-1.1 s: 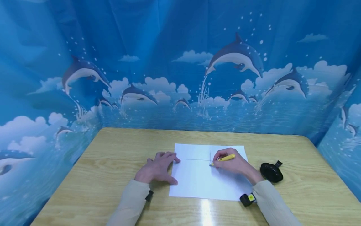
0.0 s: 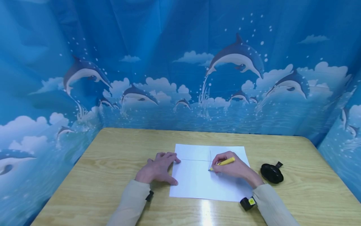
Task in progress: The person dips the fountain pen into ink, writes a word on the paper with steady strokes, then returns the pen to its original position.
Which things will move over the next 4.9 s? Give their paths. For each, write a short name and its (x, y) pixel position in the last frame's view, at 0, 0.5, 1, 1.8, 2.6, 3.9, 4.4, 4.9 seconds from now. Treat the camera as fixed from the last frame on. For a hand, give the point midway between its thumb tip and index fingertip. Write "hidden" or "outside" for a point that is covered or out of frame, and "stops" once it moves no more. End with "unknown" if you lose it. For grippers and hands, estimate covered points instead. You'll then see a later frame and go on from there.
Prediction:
yellow fountain pen: (223, 163) (222, 165) (221, 167) (218, 170) (210, 176) (210, 172) (228, 161) (226, 161)
right hand: (212, 169) (211, 171) (210, 173) (206, 178) (199, 185) (198, 178) (216, 161) (215, 162)

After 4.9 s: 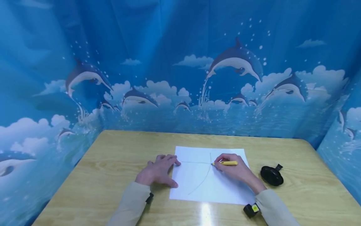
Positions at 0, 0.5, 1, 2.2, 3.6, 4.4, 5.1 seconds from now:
yellow fountain pen: (226, 163) (225, 163) (226, 164) (229, 167) (231, 172) (232, 174) (233, 177)
right hand: (215, 164) (214, 164) (215, 165) (217, 171) (218, 176) (219, 178) (221, 181)

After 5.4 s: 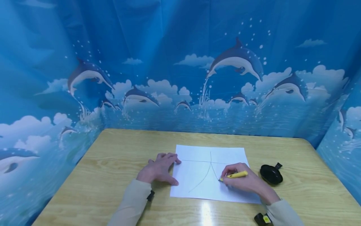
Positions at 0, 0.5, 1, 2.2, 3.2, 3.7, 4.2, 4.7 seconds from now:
yellow fountain pen: (234, 176) (236, 177) (239, 180) (245, 182) (270, 171) (274, 168) (285, 168) (290, 180)
right hand: (222, 180) (224, 182) (225, 185) (231, 187) (259, 167) (271, 168) (286, 172) (289, 181)

